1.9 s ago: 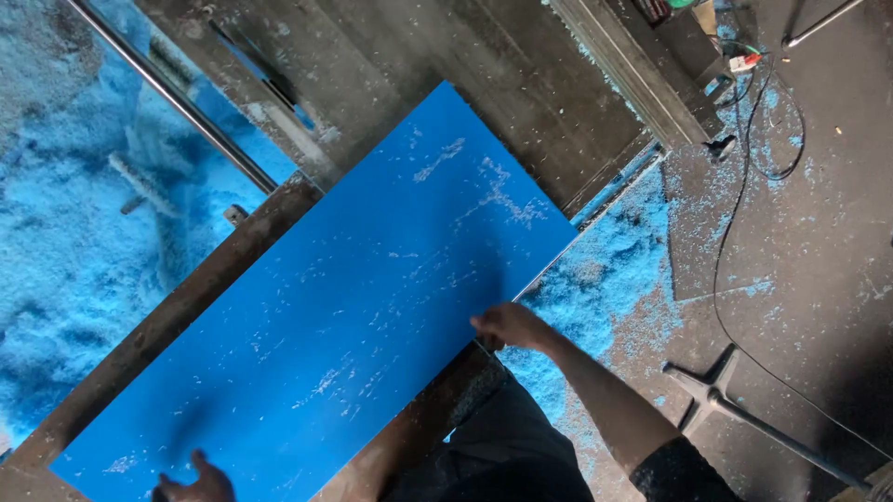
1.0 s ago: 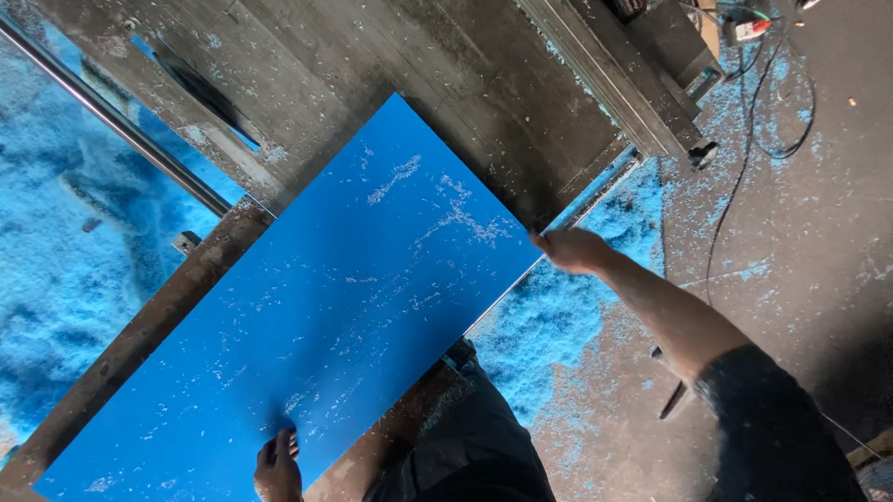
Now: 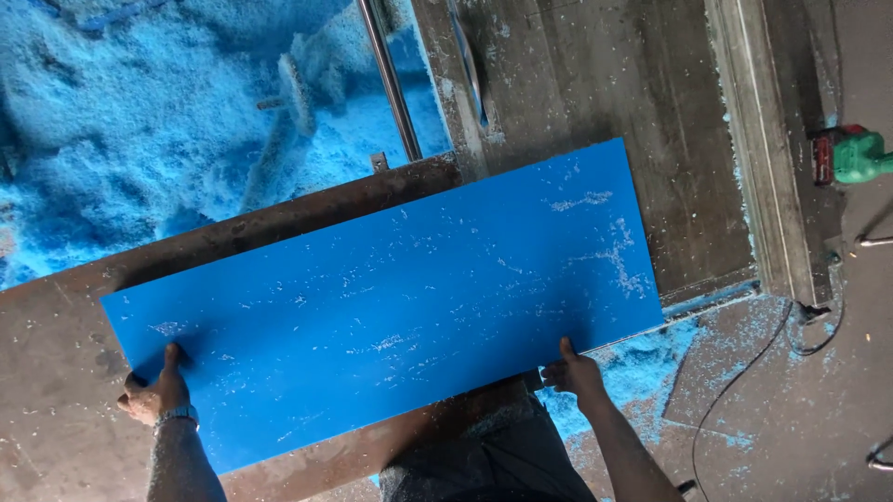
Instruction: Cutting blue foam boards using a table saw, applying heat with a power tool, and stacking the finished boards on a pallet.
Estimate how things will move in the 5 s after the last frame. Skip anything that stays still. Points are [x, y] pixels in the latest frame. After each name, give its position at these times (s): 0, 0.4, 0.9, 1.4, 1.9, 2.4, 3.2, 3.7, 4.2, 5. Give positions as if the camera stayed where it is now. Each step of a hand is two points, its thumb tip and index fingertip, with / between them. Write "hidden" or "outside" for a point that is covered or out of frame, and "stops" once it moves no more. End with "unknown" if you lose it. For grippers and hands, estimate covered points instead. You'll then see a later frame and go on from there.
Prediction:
blue foam board: [398, 304] [401, 285] [383, 278] [373, 273] [422, 253] [453, 233] [437, 236] [454, 229] [455, 214] [432, 192]
left hand: [171, 345]/[133, 379] [186, 332]/[151, 355] [203, 346]/[162, 368] [385, 363]/[348, 345] [286, 331]/[248, 329] [216, 301]/[188, 322] [220, 300]/[207, 315] [260, 294]/[211, 306] [399, 353]/[359, 297] [387, 336]/[343, 283]
right hand: [564, 339]/[551, 361] [579, 319]/[579, 347] [626, 187]/[636, 181] [647, 224]/[650, 239] [611, 286]/[600, 325] [614, 267]/[607, 297] [613, 266]/[601, 293] [622, 263]/[623, 289] [575, 267]/[578, 224] [563, 264]/[586, 209]

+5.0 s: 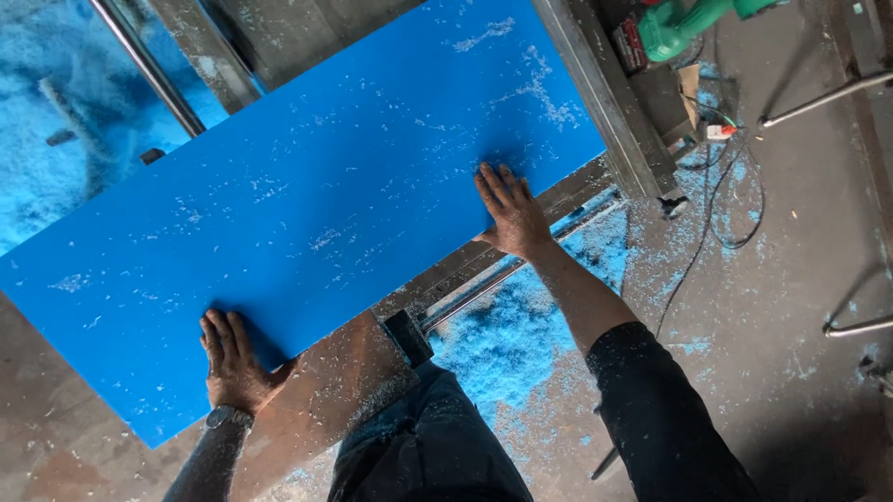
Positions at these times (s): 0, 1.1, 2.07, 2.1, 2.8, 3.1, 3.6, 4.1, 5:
blue foam board: [307, 195] [296, 188] [310, 171] [310, 172] [306, 165] [300, 167] [284, 166] [280, 159] [165, 220]
left hand: [298, 355]/[233, 314] [287, 345]/[220, 297] [289, 337]/[221, 291] [288, 337]/[221, 291] [283, 328]/[215, 280] [279, 329]/[212, 278] [275, 326]/[206, 275] [262, 325]/[191, 274] [257, 316]/[175, 265]
right hand: [469, 238]/[477, 178] [461, 217]/[460, 159] [467, 204]/[461, 150] [467, 204]/[461, 150] [465, 200]/[461, 145] [463, 199]/[456, 143] [459, 200]/[455, 140] [454, 199]/[458, 139] [440, 180]/[438, 117]

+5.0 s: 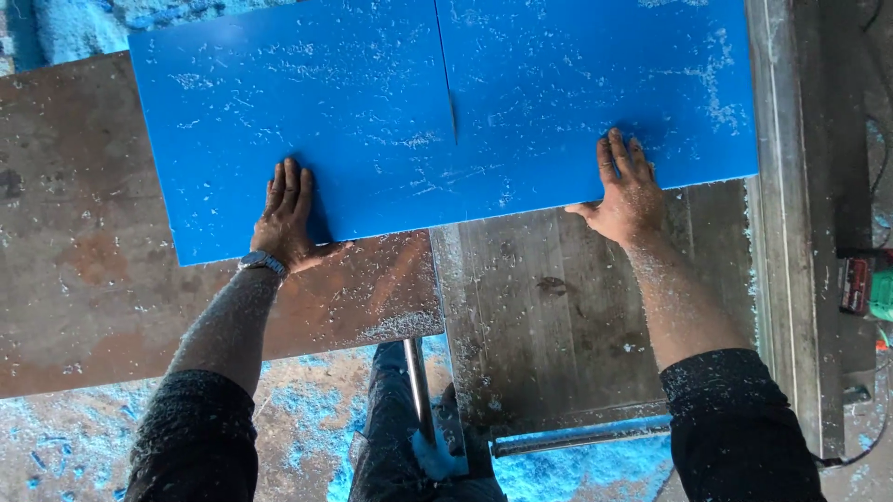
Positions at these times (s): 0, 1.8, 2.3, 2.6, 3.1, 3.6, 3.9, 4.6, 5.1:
blue foam board: [321, 125] [270, 37] [267, 19] [281, 4] [292, 14] [244, 23] [231, 115] [365, 143] [515, 385]
blue foam board piece: [600, 77] outside stops
left hand: [344, 247]/[305, 168] [314, 168]/[278, 83] [326, 146]/[287, 58] [329, 125]/[295, 52] outside outside [77, 113]/[93, 146] [226, 31]/[241, 36] [470, 351]/[468, 305]
right hand: [568, 203]/[600, 142] [650, 85]/[673, 76] unknown

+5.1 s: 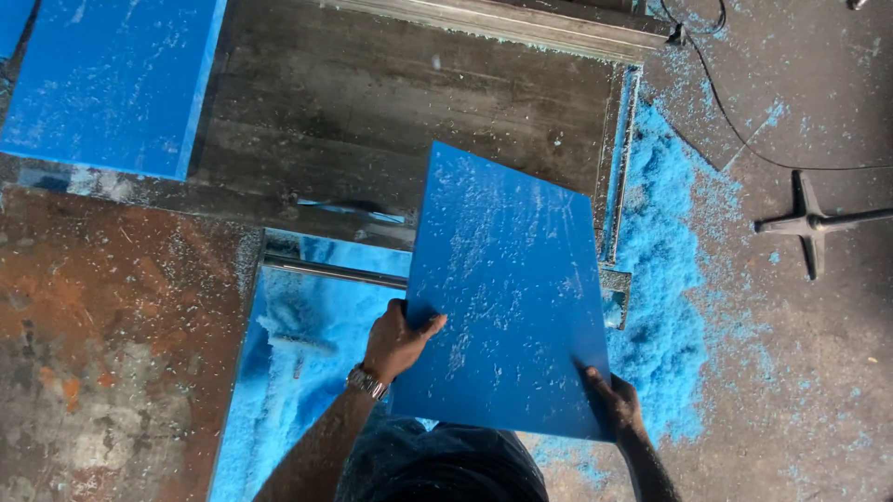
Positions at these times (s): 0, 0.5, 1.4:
blue foam board: [505, 290] [573, 203] [547, 119]
left hand: [439, 323]/[412, 318] [489, 257]/[480, 268] [367, 471]/[376, 478]
right hand: [589, 373]/[582, 375] [689, 318]/[653, 289] [573, 201]/[562, 205]

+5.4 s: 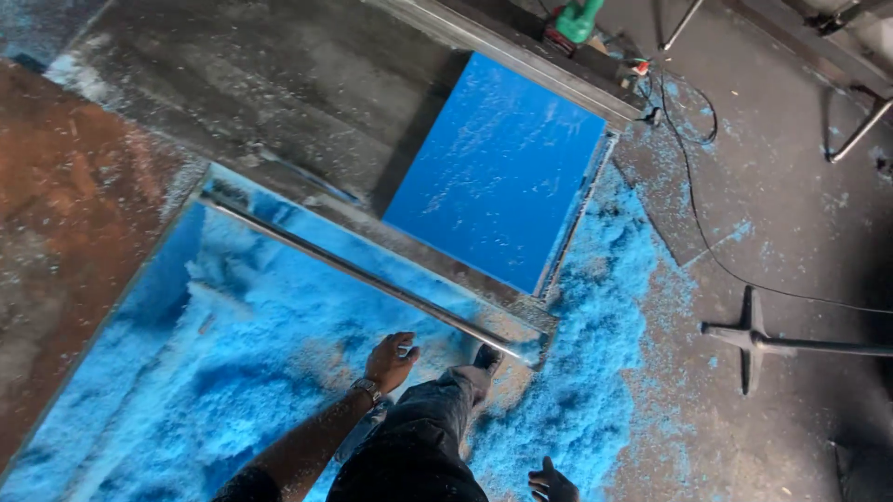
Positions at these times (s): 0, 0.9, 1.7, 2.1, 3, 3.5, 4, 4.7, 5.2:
blue foam board: [497, 170] [452, 154] [495, 140] [491, 133] [479, 146] [480, 148] [481, 137] [477, 130] [474, 130]
left hand: [418, 349]/[413, 333] [517, 261]/[471, 244] [575, 202]/[525, 172] [573, 195]/[523, 165] [562, 179]/[510, 159] [565, 177]/[510, 157] [568, 172]/[509, 151] [564, 171]/[504, 144] [558, 166]/[503, 140]

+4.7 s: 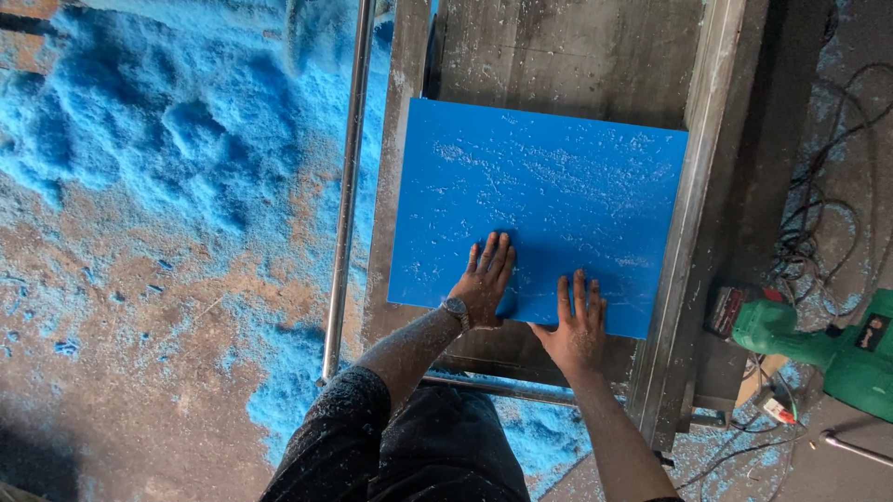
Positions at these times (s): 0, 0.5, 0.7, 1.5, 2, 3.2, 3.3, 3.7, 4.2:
blue foam board: [536, 216] [536, 212] [535, 210] [519, 197] [525, 174] [526, 125] [527, 111] [524, 74] [512, 39]
left hand: [493, 319]/[511, 247] [496, 312]/[512, 244] [498, 315]/[512, 242] [497, 307]/[506, 231] [492, 289]/[500, 209] [508, 248]/[509, 160] [509, 239]/[508, 149] [507, 205]/[502, 111] [506, 176]/[502, 80]
right hand: [530, 319]/[562, 277] [530, 316]/[562, 275] [531, 314]/[562, 272] [533, 306]/[559, 259] [527, 287]/[555, 239] [540, 245]/[566, 188] [540, 233]/[567, 175] [537, 199]/[563, 136] [535, 170]/[562, 106]

